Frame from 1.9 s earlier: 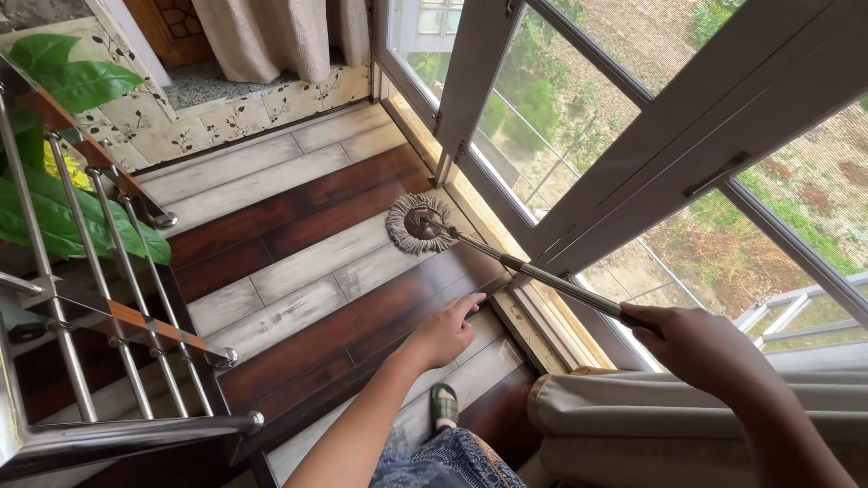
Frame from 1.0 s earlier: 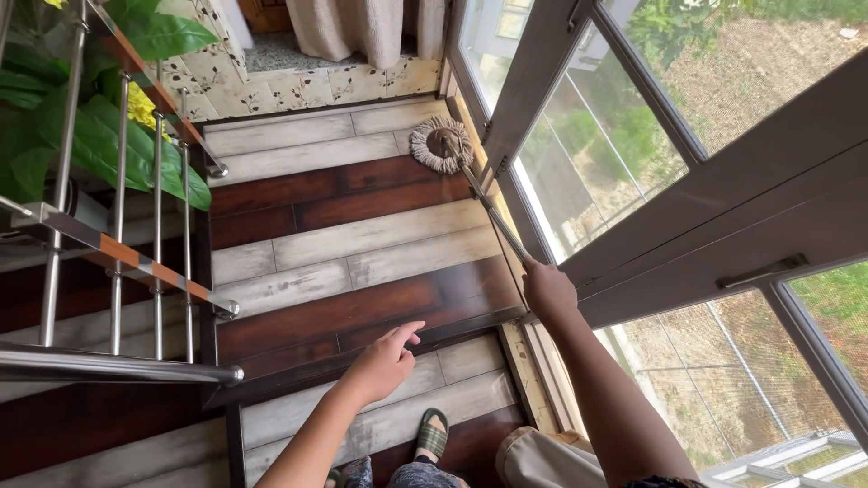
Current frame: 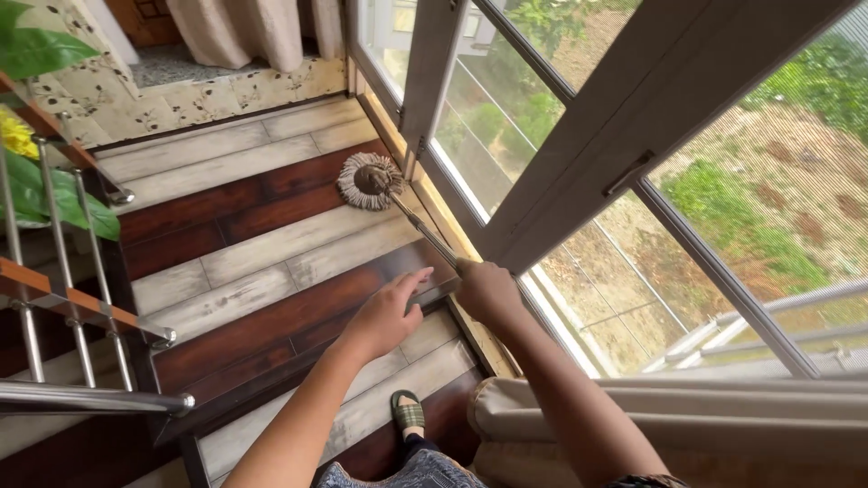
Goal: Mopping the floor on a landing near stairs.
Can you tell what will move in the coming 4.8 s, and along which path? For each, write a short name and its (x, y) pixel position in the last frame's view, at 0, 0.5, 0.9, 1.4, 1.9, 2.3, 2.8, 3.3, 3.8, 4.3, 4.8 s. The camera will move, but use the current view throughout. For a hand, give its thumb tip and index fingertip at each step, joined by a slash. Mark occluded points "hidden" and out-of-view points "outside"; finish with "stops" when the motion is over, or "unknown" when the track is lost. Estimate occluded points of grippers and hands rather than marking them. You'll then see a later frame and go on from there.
spin mop with round white head and steel handle: (414, 220) (362, 235) (350, 267) (356, 177) (349, 229) (336, 213) (311, 186) (314, 271) (287, 196) (282, 254) (260, 222)
left hand: (418, 309)/(427, 268) (420, 289)/(416, 251) (442, 330)/(453, 325) (414, 259)/(414, 250) (436, 259)/(434, 284) (431, 265)/(426, 282) (376, 260)/(367, 272) (414, 325)/(402, 342) (369, 268)/(365, 279) (376, 272)/(377, 298) (367, 278)/(365, 297)
right hand: (473, 279)/(463, 287) (403, 289)/(401, 275) (435, 294)/(447, 299) (366, 248)/(370, 232) (385, 273)/(376, 278) (372, 266)/(365, 268) (335, 267)/(334, 250) (341, 314)/(342, 311) (322, 280)/(319, 250) (317, 296)/(320, 277) (304, 267)/(309, 272)

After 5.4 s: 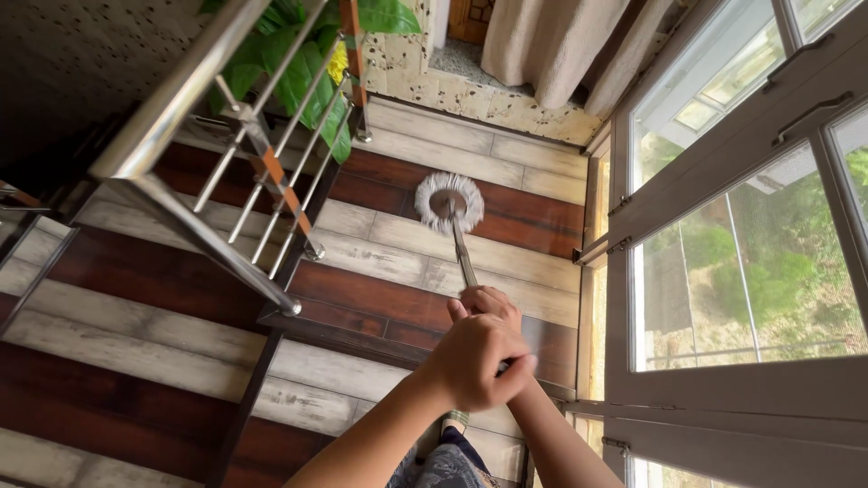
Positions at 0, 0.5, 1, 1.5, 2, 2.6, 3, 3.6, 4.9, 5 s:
spin mop with round white head and steel handle: (461, 249) (421, 283) (439, 203) (380, 370) (414, 242) (418, 266) (390, 362) (376, 226) (324, 452) (323, 459)
left hand: (523, 361)/(505, 380) (498, 432)/(482, 433) (485, 310)/(473, 314) outside (512, 352)/(503, 364) (510, 362)/(504, 379) outside (460, 310)/(453, 323) outside outside
right hand: (448, 299)/(462, 303) (421, 334)/(445, 349) (436, 276)/(442, 261) (399, 382)/(413, 405) (442, 300)/(440, 299) (429, 323)/(439, 312) (428, 405)/(433, 402) (402, 289)/(400, 272) (361, 477)/(360, 470) (373, 474)/(374, 469)

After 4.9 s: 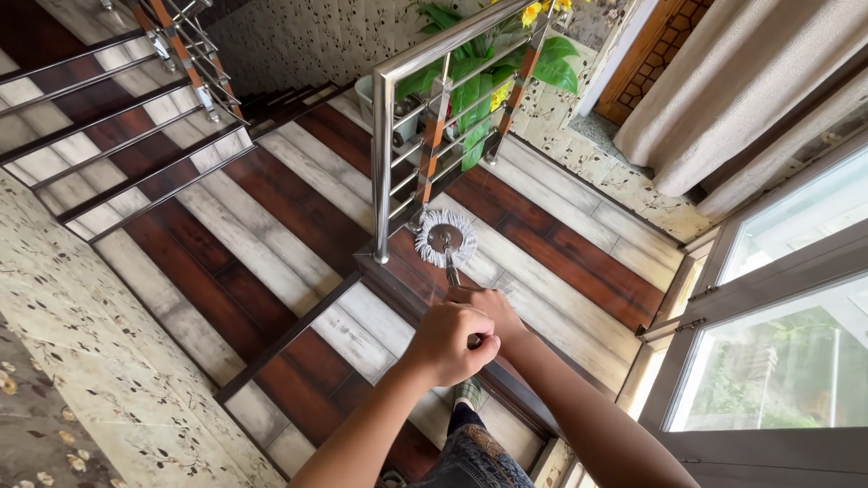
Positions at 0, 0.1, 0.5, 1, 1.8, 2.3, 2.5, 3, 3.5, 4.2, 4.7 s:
spin mop with round white head and steel handle: (450, 267) (448, 270) (441, 236) (459, 170) (432, 128) (364, 135) (400, 158) (437, 171) (403, 147) (427, 165) (445, 165)
left hand: (497, 339)/(482, 352) (490, 346)/(468, 362) (446, 311)/(420, 318) (432, 248)/(427, 245) (396, 171)/(382, 169) (247, 139)/(264, 147) (311, 183)/(311, 187) (353, 190)/(351, 202) (289, 105)/(292, 134) (352, 125)/(342, 151) (356, 115)/(351, 148)
right hand: (450, 313)/(449, 311) (455, 320)/(454, 321) (415, 279)/(417, 286) (419, 219)/(428, 223) (408, 169)/(415, 179) (354, 183)/(357, 195) (381, 197)/(384, 209) (400, 196)/(405, 208) (373, 176)/(372, 190) (405, 174)/(405, 199) (412, 178)/(414, 196)

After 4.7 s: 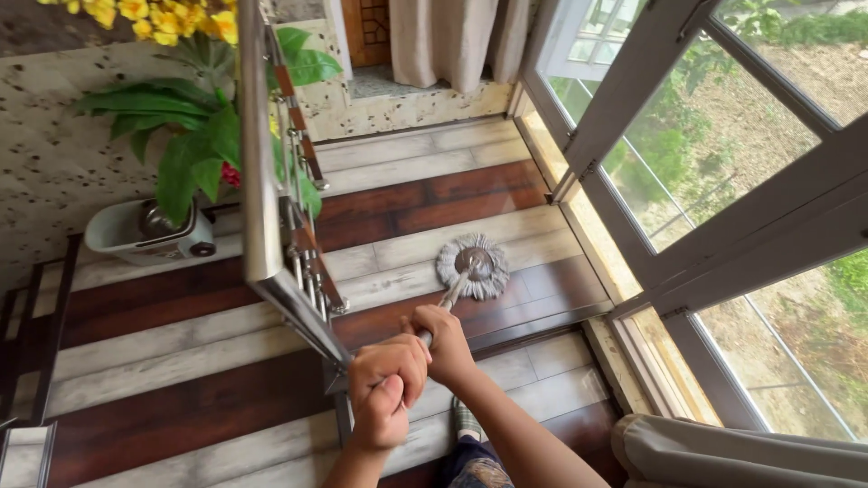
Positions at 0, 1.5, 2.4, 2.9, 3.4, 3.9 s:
spin mop with round white head and steel handle: (453, 293) (528, 246) (528, 205) (513, 243) (522, 272) (513, 216)
left hand: (400, 377)/(402, 399) (491, 283)/(509, 294) (478, 242)/(466, 236) (471, 251)/(467, 236) (480, 278)/(476, 261) (488, 238)/(477, 220)
right hand: (401, 324)/(423, 335) (478, 274)/(490, 266) (498, 229)/(500, 229) (497, 247)/(506, 252) (510, 272)/(520, 280) (498, 217)/(506, 222)

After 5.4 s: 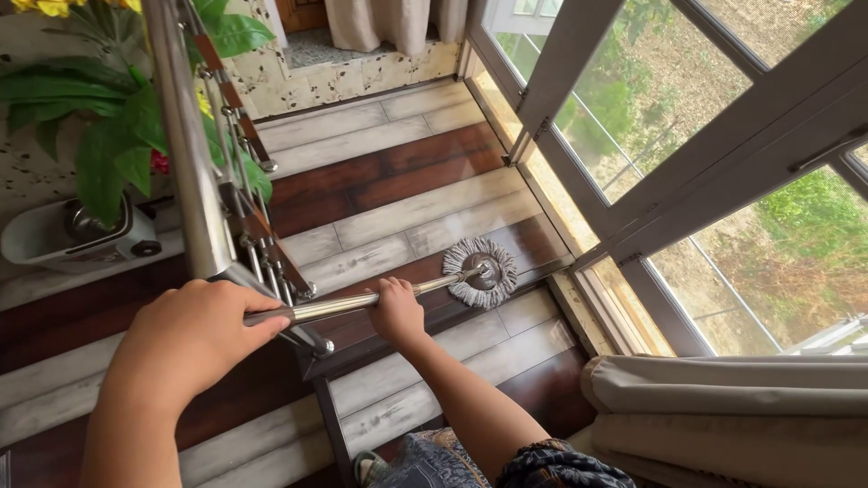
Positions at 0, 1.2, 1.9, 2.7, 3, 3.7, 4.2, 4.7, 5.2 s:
spin mop with round white head and steel handle: (373, 298) (353, 358) (482, 302) (680, 293) (679, 304) (655, 268) (675, 274) (624, 254) (667, 301)
left hand: (281, 325)/(275, 320) (273, 454)/(261, 434) (458, 361)/(443, 355) outside/(823, 390) (859, 427)/(810, 430) (750, 376)/(738, 377) (788, 400)/(772, 396) (687, 368)/(672, 365) outside/(838, 420)
right hand: (364, 291)/(377, 295) (350, 355)/(351, 339) (468, 305)/(464, 297) (634, 317)/(638, 319) (652, 382)/(651, 370) (633, 314)/(624, 308) (649, 310)/(645, 309) (606, 301)/(606, 295) (642, 323)/(633, 309)

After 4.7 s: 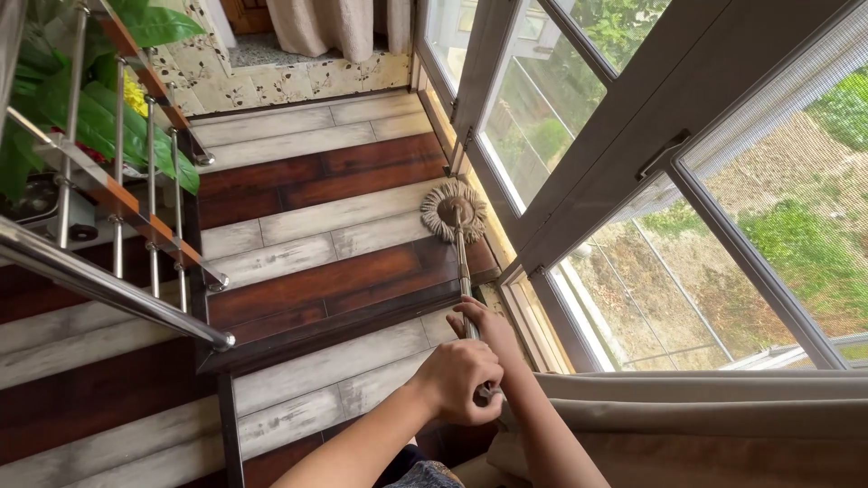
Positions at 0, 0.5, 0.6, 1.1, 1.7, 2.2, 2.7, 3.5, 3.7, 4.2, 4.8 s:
spin mop with round white head and steel handle: (462, 268) (425, 316) (424, 301) (428, 260) (364, 350) (384, 278) (313, 347) (345, 286) (345, 338) (318, 298) (279, 331)
left hand: (493, 395)/(478, 390) (566, 472)/(520, 460) (538, 445)/(504, 440) (457, 382)/(447, 380) outside (425, 407)/(418, 402) (433, 455)/(421, 442) (393, 377)/(383, 382) (490, 437)/(478, 424) (425, 415)/(418, 411) (428, 419)/(398, 418)
right hand: (449, 317)/(459, 312) (432, 341)/(438, 326) (432, 337)/(436, 318) (424, 310)/(432, 290) (383, 353)/(393, 345) (397, 328)/(399, 306) (335, 347)/(346, 332) (354, 317)/(366, 299) (393, 339)/(393, 333) (350, 347)/(352, 322) (315, 350)/(321, 345)

